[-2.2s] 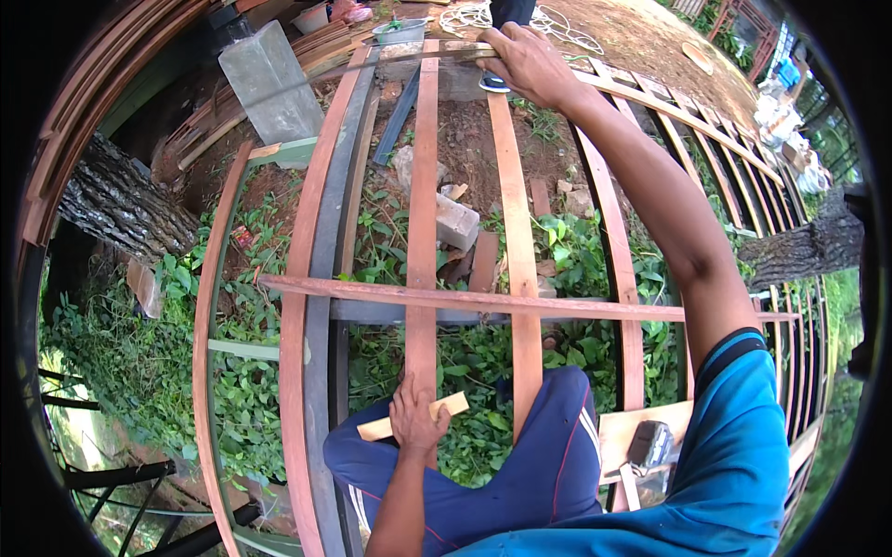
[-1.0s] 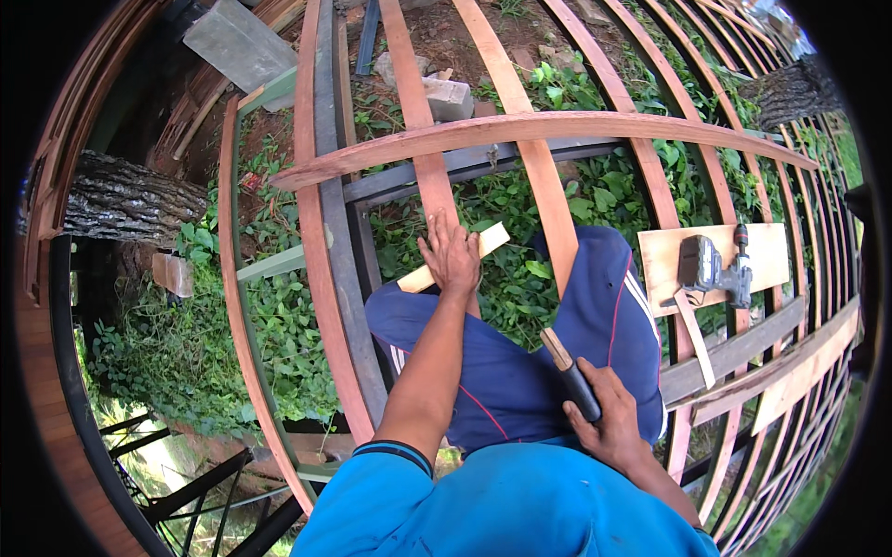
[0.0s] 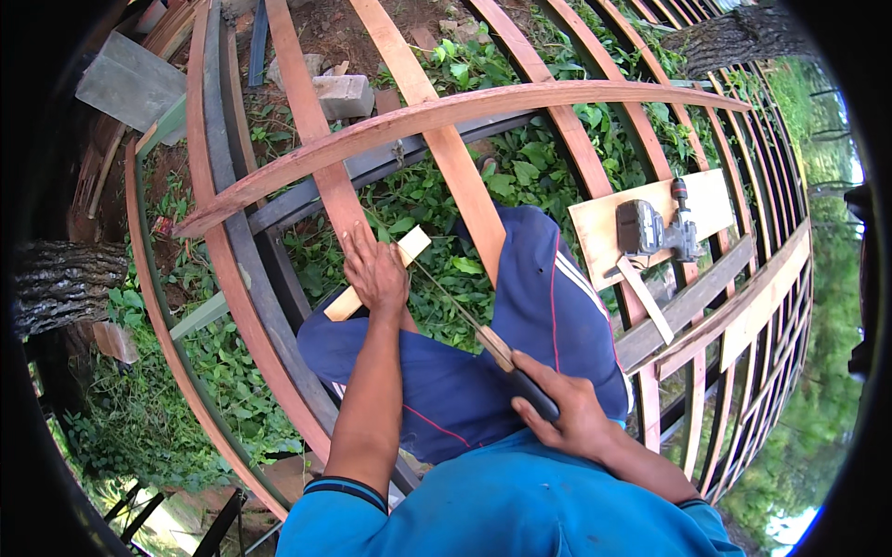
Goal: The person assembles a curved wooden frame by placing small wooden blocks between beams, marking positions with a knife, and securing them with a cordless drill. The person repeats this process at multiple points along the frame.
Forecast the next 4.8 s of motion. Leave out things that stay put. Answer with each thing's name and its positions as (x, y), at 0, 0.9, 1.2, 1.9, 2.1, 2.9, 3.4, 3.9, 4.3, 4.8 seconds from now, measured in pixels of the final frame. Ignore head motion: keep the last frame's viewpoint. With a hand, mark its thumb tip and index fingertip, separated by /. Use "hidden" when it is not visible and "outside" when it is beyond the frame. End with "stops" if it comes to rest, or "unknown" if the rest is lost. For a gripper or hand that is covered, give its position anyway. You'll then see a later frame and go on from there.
hand saw with black and wood handle: (471, 323) (450, 297) (433, 275) (458, 319) (465, 333) (469, 324) (439, 296) (432, 290) (419, 277) (415, 276)
short pale wooden strip: (379, 274) (379, 276) (379, 276) (391, 294) (392, 295) (396, 294) stops
left hand: (391, 243)/(383, 247) (394, 243)/(384, 247) (392, 248)/(383, 252) (380, 250)/(341, 260) stops
right hand: (517, 405)/(518, 351) (493, 363)/(490, 312) (478, 353)/(477, 303) (497, 390)/(499, 337) (504, 414)/(507, 355) (514, 386)/(507, 326) (486, 365)/(487, 314) (469, 352)/(468, 299) (443, 352)/(439, 313) (438, 344)/(429, 311)

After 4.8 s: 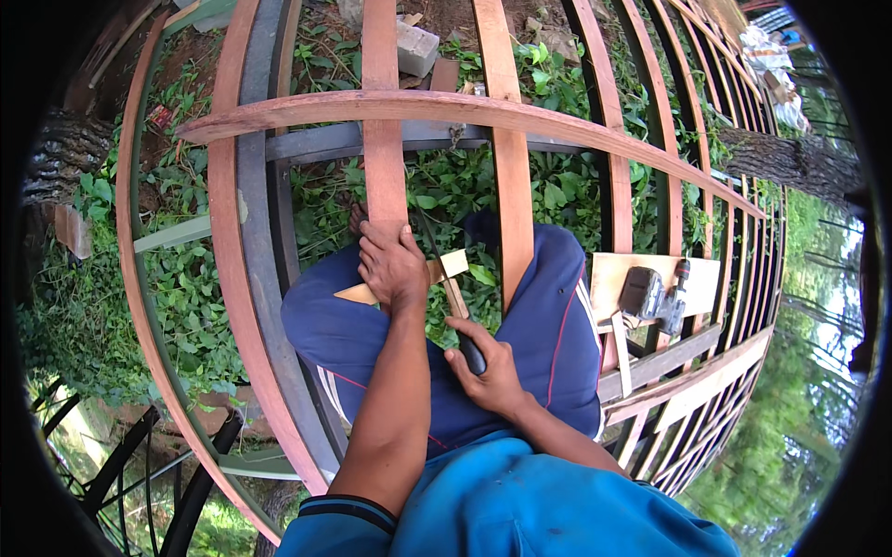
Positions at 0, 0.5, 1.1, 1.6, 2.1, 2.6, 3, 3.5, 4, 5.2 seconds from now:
hand saw with black and wood handle: (446, 276) (475, 309) (558, 373) (542, 399) (594, 361) (523, 363) (503, 367) (489, 337) (506, 351) (678, 411)
short pale wooden strip: (404, 278) (388, 289) (431, 332) (418, 364) (427, 348) (395, 273) (400, 278) (401, 281) (402, 282) (389, 259)
left hand: (403, 228)/(359, 224) (429, 282)/(413, 261) (469, 348)/(465, 315) (439, 375)/(457, 359) (440, 353)/(423, 342) (416, 257)/(414, 245) (423, 251)/(415, 244) (425, 257)/(414, 253) (425, 260)/(416, 255) (407, 242)/(386, 234)
right hand: (448, 351)/(450, 317) (456, 321)/(460, 283) (583, 380)/(568, 347) (616, 365)/(594, 350) (653, 373)/(630, 314) (532, 429)/(557, 380) (521, 438)/(536, 392) (515, 416)/(528, 368) (522, 418)/(538, 370) (662, 475)/(683, 436)

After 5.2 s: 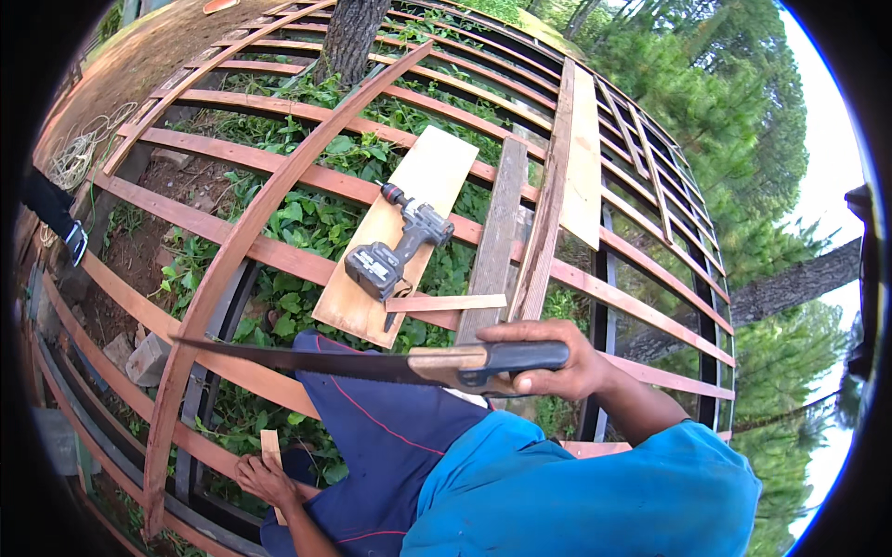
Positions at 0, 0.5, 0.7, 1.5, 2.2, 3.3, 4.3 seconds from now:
hand saw with black and wood handle: (390, 366) (479, 214) (474, 214) (476, 223) stops
short pale wooden strip: (275, 471) (274, 453) (316, 435) (402, 406) (432, 170) hidden hidden
small pale wooden block: hidden hidden hidden (389, 423) hidden (238, 525) (210, 523)
left hand: (265, 454)/(257, 462) (251, 436)/(252, 437) (290, 412)/(289, 406) (405, 414)/(408, 425) (291, 421)/(289, 391) (236, 531)/(231, 521) (231, 535)/outside
right hand: (513, 389)/(483, 329) (495, 274)/(496, 240) (492, 269)/(491, 243) (408, 410)/(406, 411) (432, 188)/(439, 188) (249, 524)/(226, 524) (219, 524)/(206, 519)

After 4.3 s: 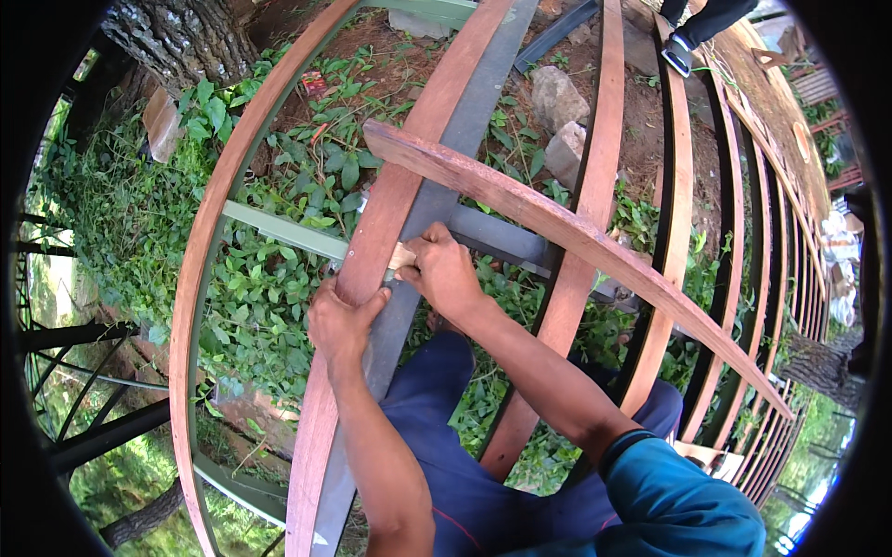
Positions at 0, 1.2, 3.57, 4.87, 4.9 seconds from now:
left hand: (386, 295)/(332, 280) (390, 289)/(344, 283) (372, 281)/(331, 267) (432, 347)/(401, 323) (429, 346)/(398, 323)
right hand: (404, 276)/(408, 251) (413, 265)/(415, 235) (454, 408)/(466, 358) (581, 526)/(599, 506) (609, 533)/(631, 516)

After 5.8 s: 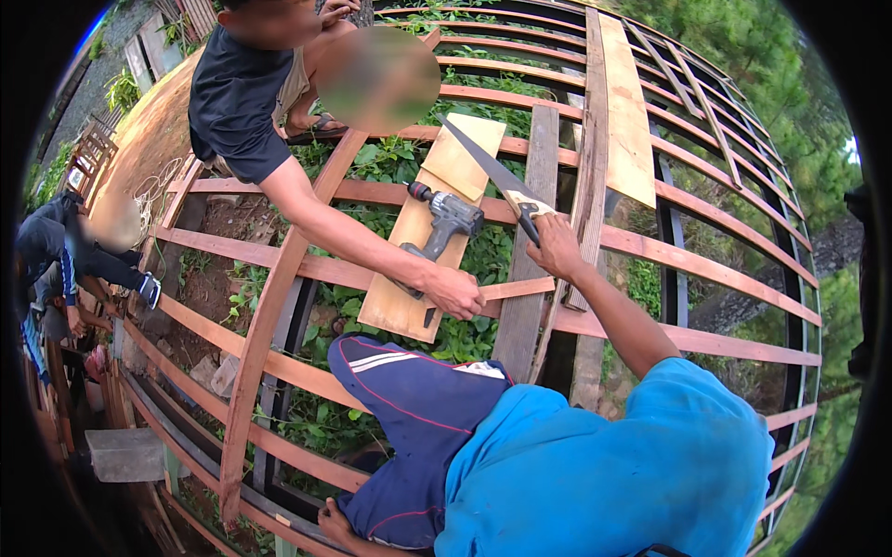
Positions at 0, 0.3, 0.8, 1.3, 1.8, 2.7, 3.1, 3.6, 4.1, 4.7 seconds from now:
left hand: (329, 497)/(328, 509) (330, 499)/(330, 511) (339, 489)/(339, 502) (341, 489)/(342, 501) (341, 483)/(342, 492) (352, 464)/(352, 463) (355, 465)/(355, 467) (358, 474)/(354, 468) (356, 475)/(352, 470) (349, 480)/(343, 474)
right hand: (532, 244)/(537, 222) (527, 239)/(532, 219) (529, 252)/(536, 230) (520, 252)/(532, 234) (520, 248)/(532, 232) (524, 246)/(537, 230) (527, 246)/(538, 229) (531, 226)/(541, 212) (533, 228)/(542, 215) (534, 236)/(542, 223)

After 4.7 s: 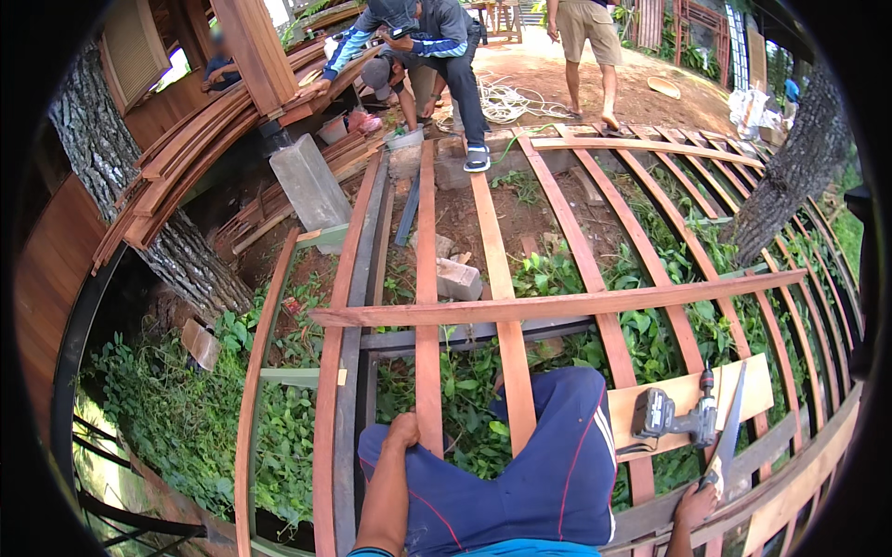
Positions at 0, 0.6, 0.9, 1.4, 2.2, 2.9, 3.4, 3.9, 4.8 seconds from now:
left hand: (411, 428)/(413, 419) (541, 527)/(575, 483) outside outside (422, 157)/(376, 127) (423, 128)/(374, 97) (409, 185)/(357, 132) (380, 271)/(382, 245) (308, 467)/(303, 463)
right hand: (698, 487)/(710, 487) (699, 488)/(711, 487) (700, 487)/(712, 486) (700, 488)/(714, 486) (696, 478)/(703, 489) (700, 484)/(713, 484) (697, 486)/(710, 486) (700, 487)/(711, 489) (711, 407)/(697, 411)

